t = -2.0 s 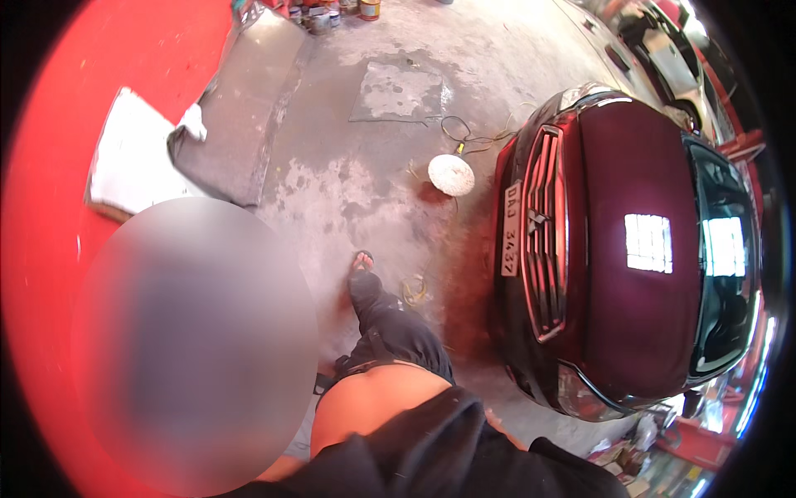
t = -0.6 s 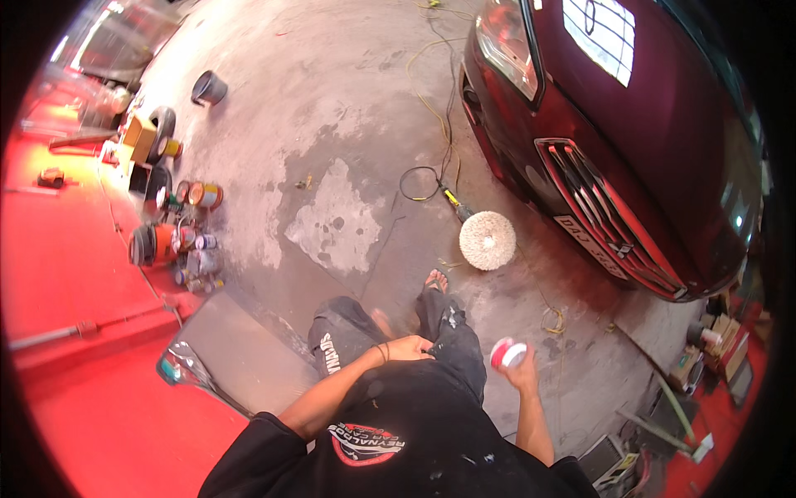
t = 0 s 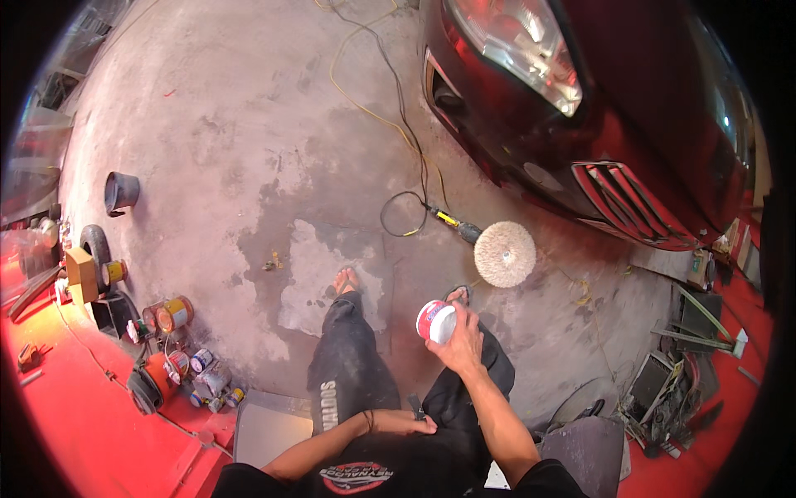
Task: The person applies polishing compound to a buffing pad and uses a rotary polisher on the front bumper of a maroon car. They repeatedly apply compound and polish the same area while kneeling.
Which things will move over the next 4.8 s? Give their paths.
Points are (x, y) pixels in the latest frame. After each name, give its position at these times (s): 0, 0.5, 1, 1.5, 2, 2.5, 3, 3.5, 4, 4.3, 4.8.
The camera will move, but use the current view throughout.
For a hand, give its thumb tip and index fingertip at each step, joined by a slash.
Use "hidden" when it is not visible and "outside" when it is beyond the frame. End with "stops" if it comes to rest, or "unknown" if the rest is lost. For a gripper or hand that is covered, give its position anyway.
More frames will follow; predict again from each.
red and white compound tub: (437, 321) (468, 203) (470, 199) (470, 211) stops
left hand: (434, 428)/(434, 430) (405, 294)/(403, 276) (407, 278)/(409, 262) (395, 281)/(396, 264) (394, 277)/(391, 264) (407, 266)/(407, 252) (407, 264)/(406, 248) (397, 272)/(397, 256) (379, 283)/(378, 267) (392, 274)/(389, 260) (404, 260)/(401, 248)
right hand: (432, 340)/(461, 299) (462, 215)/(485, 194) (465, 212)/(484, 198) (471, 217)/(477, 201) (467, 215)/(488, 200) (482, 197)/(472, 163) (487, 214)/(485, 179) (466, 230)/(479, 209) (467, 223)/(479, 206) (466, 216)/(483, 203) (475, 218)/(499, 209)

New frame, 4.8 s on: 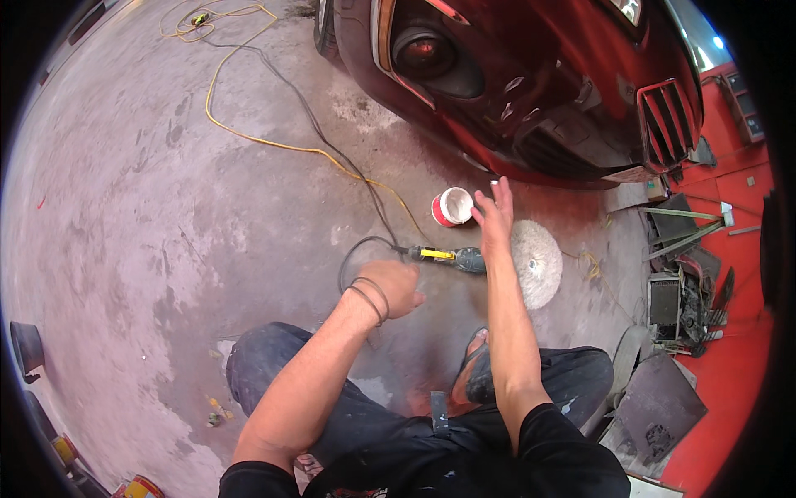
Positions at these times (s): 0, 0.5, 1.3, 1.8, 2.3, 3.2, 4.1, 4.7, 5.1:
left hand: (419, 298)/(401, 285) (402, 303)/(398, 293) (398, 308)/(397, 295) (426, 302)/(423, 299) unknown
right hand: (481, 199)/(499, 178) (424, 182)/(425, 159) (476, 179)/(471, 171) (463, 207)/(460, 185) (490, 137)/(492, 86) (504, 146)/(503, 82) (459, 236)/(456, 201) (457, 230)/(452, 200) (510, 38)/outside

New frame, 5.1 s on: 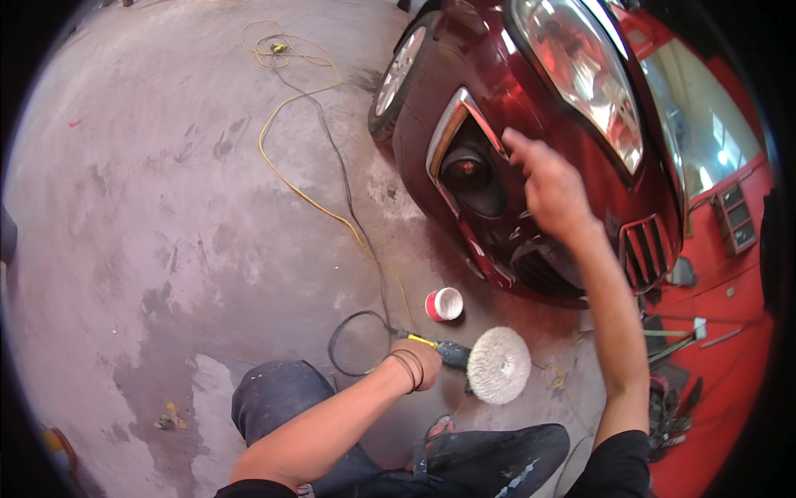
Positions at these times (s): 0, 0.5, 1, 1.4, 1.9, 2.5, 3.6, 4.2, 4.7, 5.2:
left hand: (424, 375)/(419, 371) (436, 365)/(427, 359) (418, 361)/(405, 352) (412, 358)/(400, 351) (411, 374)/(410, 367) (366, 355)/(361, 338) (394, 355)/(388, 336) (363, 357)/(360, 336) (380, 333)/(375, 316) (421, 339)/(409, 299)
right hand: (536, 178)/(511, 139) (527, 57)/(489, 28) (533, 162)/(521, 115) (519, 357)/(521, 316) (577, 355)/(564, 320) (599, 300)/(558, 274) (531, 313)/(532, 333) (501, 315)/(496, 331) (450, 322)/(460, 312) (430, 330)/(431, 311)

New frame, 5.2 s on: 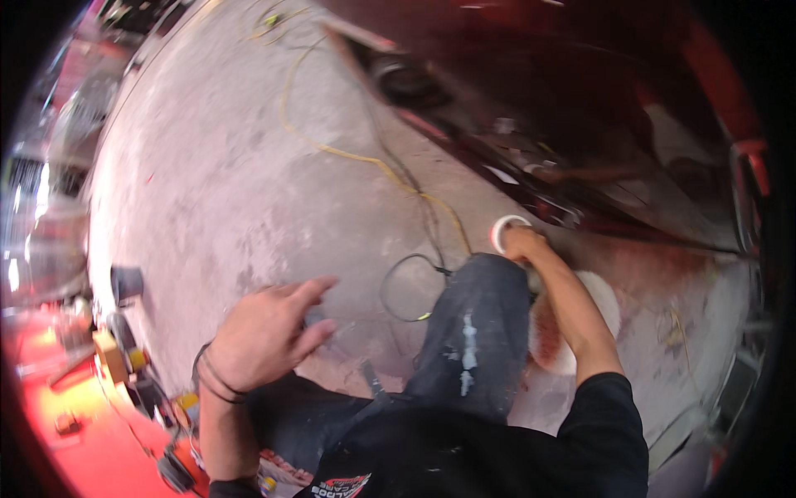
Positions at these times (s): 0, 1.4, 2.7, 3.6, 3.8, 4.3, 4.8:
left hand: (329, 326)/(330, 281) (406, 187)/(409, 183) (391, 151)/(404, 154) (396, 185)/(405, 185) (418, 212)/(421, 205) (394, 201)/(393, 196) (370, 183)/(369, 178)
right hand: (507, 260)/(513, 235) outside outside (406, 88)/(417, 53) (394, 15)/outside (401, 75)/(414, 63) (371, 30)/(388, 26)

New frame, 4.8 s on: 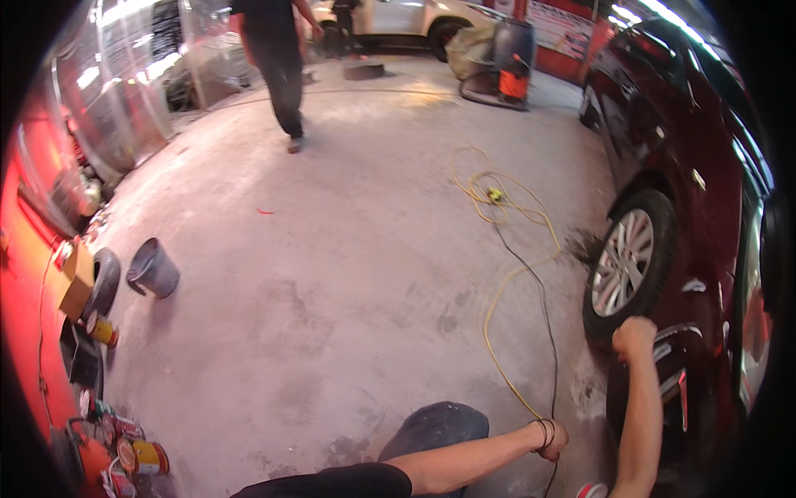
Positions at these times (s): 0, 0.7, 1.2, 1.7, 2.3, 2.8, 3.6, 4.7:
left hand: (551, 461)/(544, 451) (527, 475)/(515, 467) (528, 478)/(521, 467) (616, 479)/outside (536, 488)/(522, 479) (526, 452)/(521, 443) (519, 451)/(516, 444) (526, 447)/(522, 436)
right hand: (620, 337)/(627, 338) (504, 471)/(521, 447) (491, 467)/(510, 441) (499, 467)/(505, 452) (617, 453)/(646, 430) (697, 358)/(720, 333) (615, 399)/(626, 390) (699, 419)/(703, 398)

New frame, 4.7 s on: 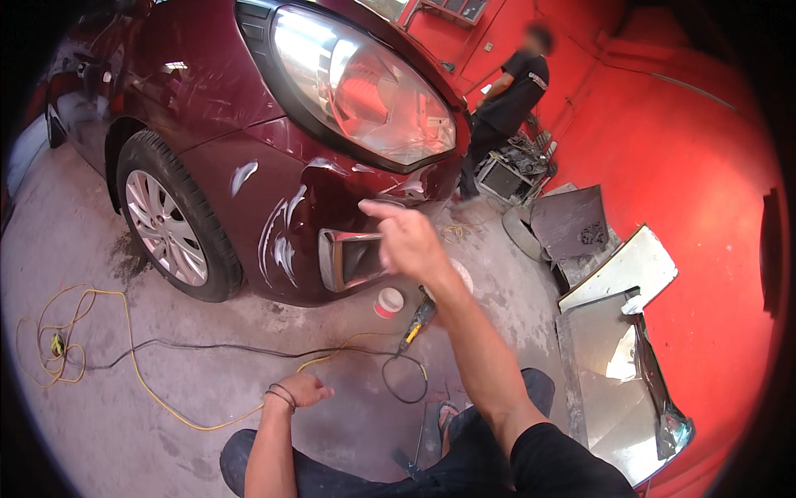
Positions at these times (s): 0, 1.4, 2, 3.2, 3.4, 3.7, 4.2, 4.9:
rotary polisher with white wool pad: (429, 306) (429, 306) (429, 306) (444, 299) (460, 308) (444, 346) (358, 343) (213, 339)
left hand: (335, 393)/(320, 393) (364, 388)/(346, 388) (377, 396)/(356, 398) (407, 395)/(390, 382) (409, 395)/(391, 373) (429, 380)/(417, 344) (317, 367)/(343, 356) (287, 376)/(273, 355)
right hand: (388, 224)/(364, 208) (435, 294)/(444, 268) (425, 295)/(430, 274) (463, 279)/(462, 280) (477, 291)/(474, 292) (484, 315)/(479, 310) (407, 341)/(409, 295) (461, 338)/(461, 315)

